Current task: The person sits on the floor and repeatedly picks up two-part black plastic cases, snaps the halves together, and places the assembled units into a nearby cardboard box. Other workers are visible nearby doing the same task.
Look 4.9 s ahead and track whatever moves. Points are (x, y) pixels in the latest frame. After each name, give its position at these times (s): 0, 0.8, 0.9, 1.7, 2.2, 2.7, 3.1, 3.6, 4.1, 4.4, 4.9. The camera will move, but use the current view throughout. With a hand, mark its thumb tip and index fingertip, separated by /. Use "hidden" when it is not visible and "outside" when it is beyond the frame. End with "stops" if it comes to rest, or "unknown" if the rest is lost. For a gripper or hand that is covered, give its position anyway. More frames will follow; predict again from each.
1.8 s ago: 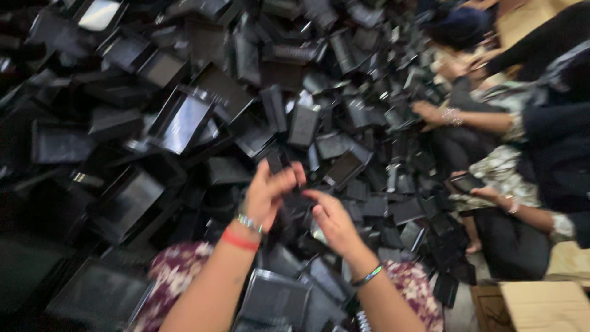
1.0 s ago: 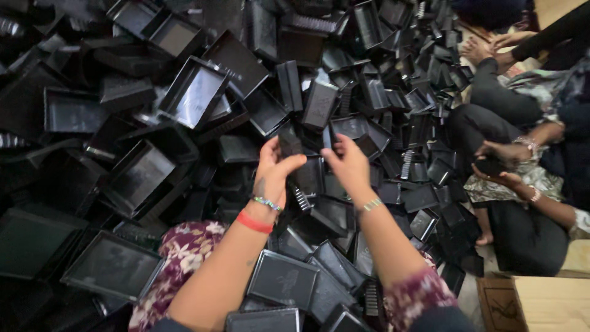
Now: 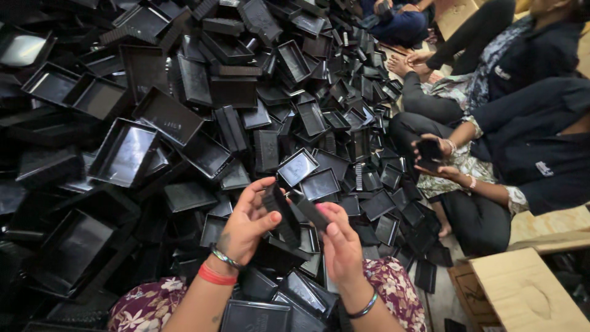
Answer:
black ribbed case half: (281, 216) (297, 238) (287, 301) hidden hidden hidden hidden hidden hidden hidden hidden
black plastic case half: (309, 210) (300, 234) (290, 297) hidden hidden hidden hidden hidden hidden hidden hidden
black ribbed case half: hidden hidden hidden (237, 199) (223, 180) (273, 204) (278, 206) (292, 217) (302, 218) (295, 233) (247, 331)
black plastic case half: hidden hidden hidden hidden (287, 161) (292, 203) (295, 200) (300, 215) (302, 211) (298, 226) (249, 329)
left hand: (280, 216)/(274, 179) (290, 218)/(290, 215) (299, 245)/(315, 242) (249, 188)/(250, 183) (256, 194)/(242, 173) (294, 239)/(287, 187) (292, 241)/(288, 192) (276, 245)/(277, 201) (277, 218)/(274, 204) (291, 211)/(286, 200) (267, 191)/(274, 183)
right hand: (329, 226)/(317, 210) (337, 227)/(317, 216) (351, 198)/(337, 196) (306, 155)/(305, 155) (292, 179)/(301, 150) (304, 235)/(305, 202) (297, 237)/(295, 208) (281, 240)/(280, 210) (303, 231)/(304, 206) (312, 221)/(311, 209) (313, 196)/(319, 184)

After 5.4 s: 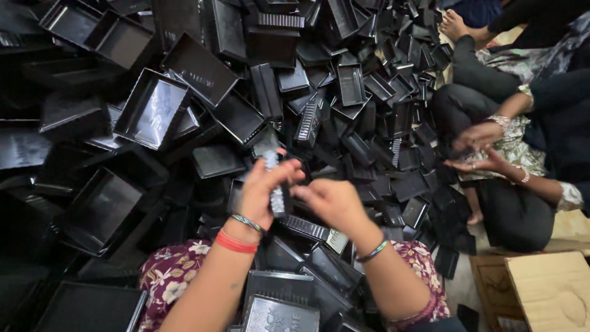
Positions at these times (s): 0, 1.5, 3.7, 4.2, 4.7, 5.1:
black ribbed case half: (276, 183) (310, 179) (312, 162) (312, 175) (288, 201) hidden
black plastic case half: hidden (335, 185) (313, 158) (313, 171) (287, 198) hidden
black ribbed case half: hidden hidden hidden hidden (259, 130) (330, 198)
left hand: (286, 167)/(286, 151) (319, 193)/(310, 142) (292, 132)/(292, 147) (305, 146)/(302, 149) (245, 135)/(248, 115) (320, 210)/(311, 207)
right hand: (304, 191)/(312, 192) (351, 209)/(346, 182) unknown

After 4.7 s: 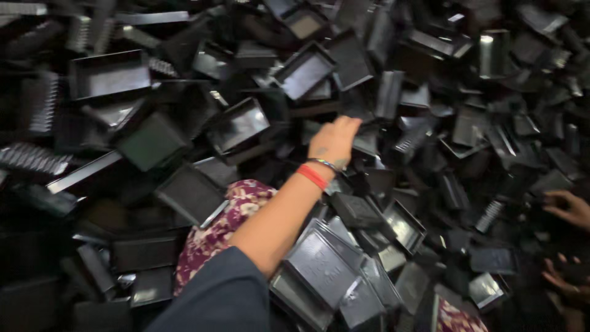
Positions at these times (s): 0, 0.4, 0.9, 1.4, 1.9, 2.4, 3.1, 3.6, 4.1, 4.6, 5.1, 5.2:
black ribbed case half: (361, 138) (404, 224) (426, 233) (417, 222) (418, 215) (410, 218) (402, 207) (407, 217) (386, 209) (347, 243) hidden hidden
black plastic case half: hidden hidden (368, 98) (351, 88) (345, 85) (368, 123) (368, 152) (406, 211) (385, 211) (355, 243) hidden hidden
black plastic case half: hidden hidden hidden hidden hidden hidden hidden (342, 157) (342, 157) (342, 157) (384, 174) (411, 237)
left hand: (347, 138)/(358, 122) (390, 229)/(381, 223) (358, 114)/(348, 98) (355, 96)/(349, 83) (346, 97)/(343, 90) (362, 139)/(366, 119) (349, 159)/(370, 118) (407, 235)/(403, 181) (392, 206)/(379, 186) (362, 209)/(353, 204) (367, 165)/(358, 158) (394, 216)/(383, 206)
right hand: (506, 213)/(584, 207) (377, 235)/(433, 210) (430, 235)/(425, 221) (419, 221)/(412, 211) (421, 215)/(413, 208) (414, 217)/(405, 210) (395, 219)/(412, 194) (386, 228)/(423, 208) (375, 239)/(409, 209) (446, 251)/(396, 229) (408, 255)/(425, 213) (409, 255)/(426, 209)

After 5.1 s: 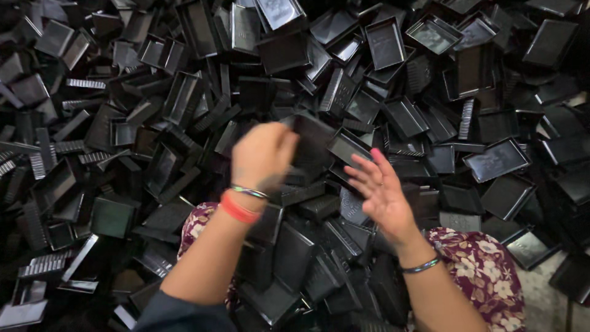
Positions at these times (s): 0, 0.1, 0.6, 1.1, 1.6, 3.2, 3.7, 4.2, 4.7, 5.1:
black plastic case half: (309, 141) (360, 188) (397, 176) (374, 169) (370, 190) hidden hidden hidden hidden hidden
black ribbed case half: (350, 149) (350, 149) (360, 161) (356, 171) (365, 193) hidden hidden hidden hidden hidden
black plastic case half: hidden hidden hidden hidden hidden hidden (383, 164) (378, 181) (386, 178) (360, 249)
black ribbed case half: hidden hidden hidden hidden hidden hidden (433, 189) (389, 184) (391, 179) (361, 253)
black plastic case half: hidden hidden hidden hidden hidden hidden hidden (273, 148) (273, 148) (303, 143)
left hand: (296, 140)/(289, 138) (346, 173)/(337, 167) (343, 177)/(353, 149) (371, 207)/(360, 130) (367, 188)/(364, 157) (419, 198)/(421, 149) (382, 198)/(390, 135) (384, 193)/(385, 134) (374, 167)/(361, 147) (314, 133)/(298, 108)
right hand: (366, 206)/(375, 154) (366, 205)/(378, 149) (397, 171)/(403, 148) (376, 210)/(375, 171) (423, 220)/(392, 172) (460, 143)/(412, 134) (451, 184)/(447, 150) (368, 219)/(404, 158) (392, 203)/(418, 167) (394, 219)/(386, 203)

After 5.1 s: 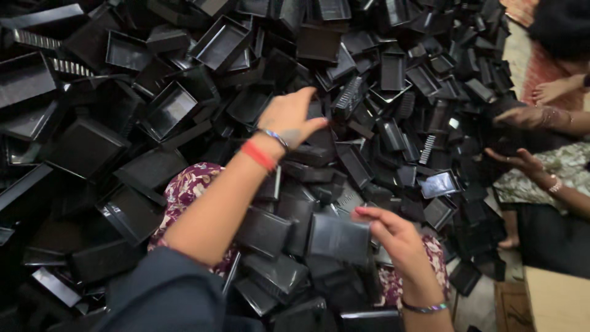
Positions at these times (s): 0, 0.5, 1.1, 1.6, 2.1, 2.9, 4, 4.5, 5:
black plastic case half: (309, 134) (312, 137) (313, 170) (327, 173) (333, 170) (337, 200) hidden hidden hidden
black ribbed case half: hidden (360, 151) (347, 186) (345, 167) (342, 170) (343, 199) hidden hidden hidden
black plastic case half: hidden hidden hidden hidden hidden hidden (297, 134) (300, 143) (293, 157)
black ribbed case half: hidden hidden hidden hidden hidden hidden hidden (345, 133) (302, 152)
left hand: (320, 127)/(310, 101) (282, 103)/(304, 93) (289, 124)/(321, 134) (329, 162)/(330, 123) (329, 156)/(331, 126) (333, 168)/(334, 164) (314, 146)/(309, 128) (300, 144)/(305, 127) (283, 154)/(292, 143)
right hand: (376, 215)/(368, 202) (370, 169)/(372, 160) (348, 206)/(367, 169) (357, 191)/(354, 165) (341, 200)/(348, 167) (380, 196)/(357, 180) (329, 157)/(329, 144) (342, 150)/(353, 140) (309, 171)/(324, 137)

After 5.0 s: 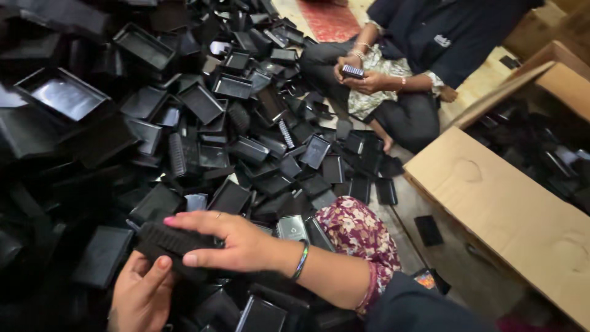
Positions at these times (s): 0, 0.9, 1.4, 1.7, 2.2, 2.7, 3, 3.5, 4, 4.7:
black plastic case half: hidden (224, 201) (166, 232) (145, 240) (116, 240) (165, 253) (143, 244) (163, 248) outside outside
black ribbed case half: hidden hidden hidden hidden (231, 161) (190, 225) (201, 197) (183, 230) outside outside
black plastic case half: hidden hidden hidden hidden hidden hidden hidden hidden (223, 170) (120, 243)
left hand: (162, 258)/(165, 236) (146, 240)/(152, 220) (184, 240)/(138, 212) (188, 247)/(113, 216) (158, 238)/(126, 213) (193, 237)/(194, 216) (186, 238)/(184, 216) (186, 227)/(163, 211) (185, 245)/(173, 218) (79, 265)/(133, 222)
right hand: (192, 262)/(179, 219) (247, 194)/(237, 173) (224, 207)/(233, 200) (206, 213)/(211, 216) (237, 174)/(242, 160) (217, 239)/(212, 209) (234, 213)/(221, 186) (225, 258)/(211, 213) (235, 184)/(232, 173) (212, 194)/(216, 182)

